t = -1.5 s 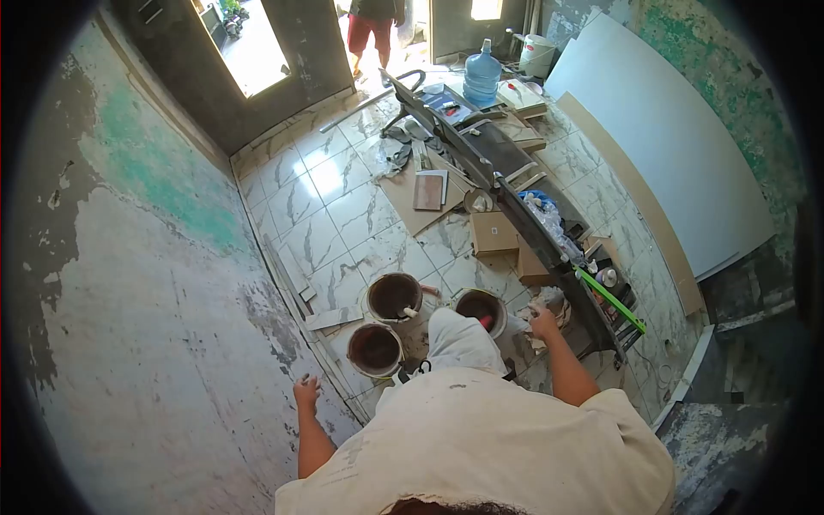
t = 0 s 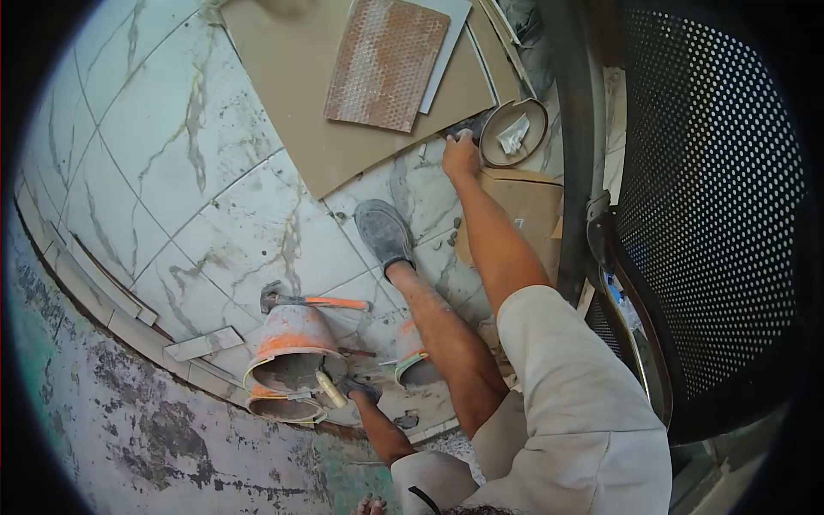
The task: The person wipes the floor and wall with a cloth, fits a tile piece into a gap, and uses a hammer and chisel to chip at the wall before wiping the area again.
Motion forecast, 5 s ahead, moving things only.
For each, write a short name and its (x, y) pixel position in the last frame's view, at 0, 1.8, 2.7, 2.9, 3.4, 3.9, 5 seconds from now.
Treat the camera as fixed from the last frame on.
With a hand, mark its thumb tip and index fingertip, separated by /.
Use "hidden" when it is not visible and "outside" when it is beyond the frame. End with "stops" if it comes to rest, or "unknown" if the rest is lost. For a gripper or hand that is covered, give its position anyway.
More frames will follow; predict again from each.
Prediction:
dark grey cloth: hidden (405, 423) (405, 423) (405, 423) (424, 417) (446, 486) outside
left hand: (378, 508)/(374, 498) (499, 481)/(501, 477) (476, 506)/(479, 501) (475, 481)/(478, 476) (494, 458)/(497, 453) (454, 490)/(451, 482) outside
right hand: (450, 138)/(468, 131) outside (409, 496)/(397, 491) (416, 470)/(401, 464) (420, 425)/(415, 422) (447, 494)/(444, 492) outside

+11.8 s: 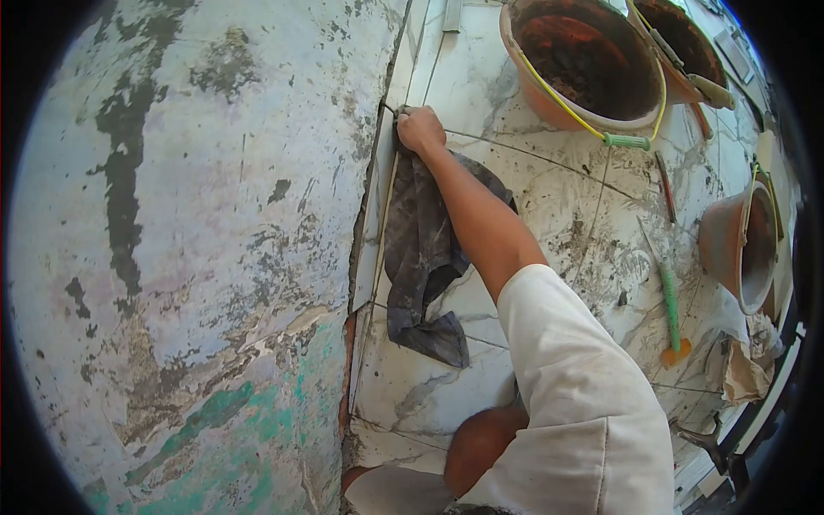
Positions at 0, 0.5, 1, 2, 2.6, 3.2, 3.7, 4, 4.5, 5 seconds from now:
dark grey cloth: hidden hidden (493, 270) (493, 270) (493, 270) (493, 270) (511, 292) (512, 302) stops
white marble skirting tile: (372, 212) (372, 212) (372, 212) (373, 209) (371, 206) (373, 208) (371, 207) (372, 208) (374, 205) (374, 187)

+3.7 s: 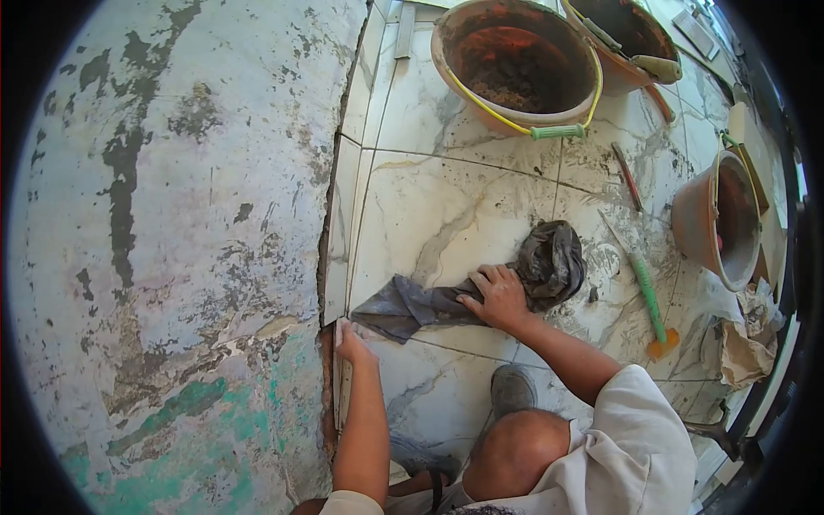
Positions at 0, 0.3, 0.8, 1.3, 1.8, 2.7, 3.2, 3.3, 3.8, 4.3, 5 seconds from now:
dark grey cloth: (470, 296) (475, 308) (472, 307) (472, 307) (479, 309) (479, 309) (479, 309) (479, 309) (479, 309) (499, 308) (648, 368)
left hand: (344, 321)/(340, 318) (339, 318)/(341, 316) (341, 316)/(342, 315) (351, 319)/(348, 318) (372, 209)/(367, 192) (364, 194)/(360, 177) (361, 195)/(355, 181) (358, 207)/(352, 191) (371, 406)/(371, 405) (364, 386)/(368, 378) (418, 383)/(434, 362)
right hand: (464, 301)/(474, 276) (472, 311)/(482, 289) (469, 309)/(478, 289) (468, 309)/(480, 286) (460, 217)/(476, 196) (463, 215)/(477, 196) (457, 218)/(471, 195) (456, 218)/(470, 196) (447, 299)/(452, 259) (489, 352)/(480, 329) (684, 419)/(681, 386)

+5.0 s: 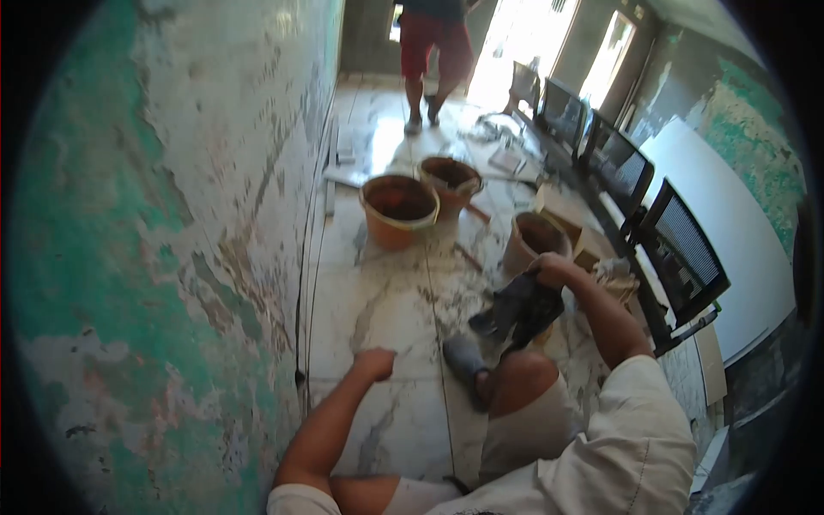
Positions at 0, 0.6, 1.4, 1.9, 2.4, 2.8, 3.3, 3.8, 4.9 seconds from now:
dark grey cloth: (521, 309) (500, 324) stops
thin white tile sliver: hidden hidden hidden hidden (427, 288) (416, 290) (408, 344) (427, 328) hidden
left hand: (387, 369)/(392, 356) (321, 348)/(314, 332) unknown
right hand: (542, 279)/(527, 275) (459, 265)/(462, 266) unknown

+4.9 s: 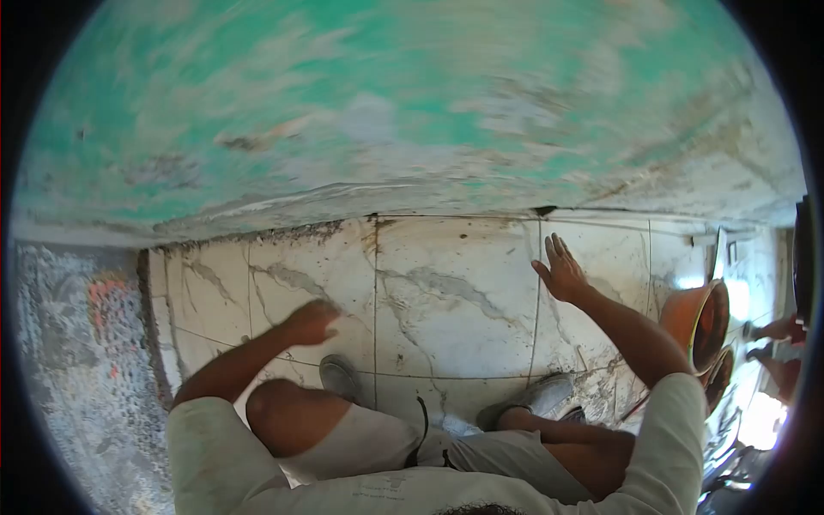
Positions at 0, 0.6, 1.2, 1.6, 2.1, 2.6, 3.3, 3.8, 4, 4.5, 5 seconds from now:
left hand: (338, 335)/(345, 315) (345, 391)/(341, 366) (343, 386)/(342, 367) (350, 279)/(345, 249) (249, 271)/(230, 270) (269, 261)/(248, 250) (343, 255)/(329, 238) (315, 263)/(299, 234) (307, 290)/(306, 276) (98, 145)/(81, 156) (317, 74)/(220, 20)
right hand: (531, 266)/(544, 240) (318, 236)/(339, 220) (274, 298)/(269, 273) (352, 242)/(355, 210) (319, 188)/(332, 137) (244, 136)/(218, 86) (258, 144)/(235, 85) (354, 242)/(313, 186) (457, 203)/(471, 138) (580, 175)/(625, 133) (560, 182)/(614, 147)

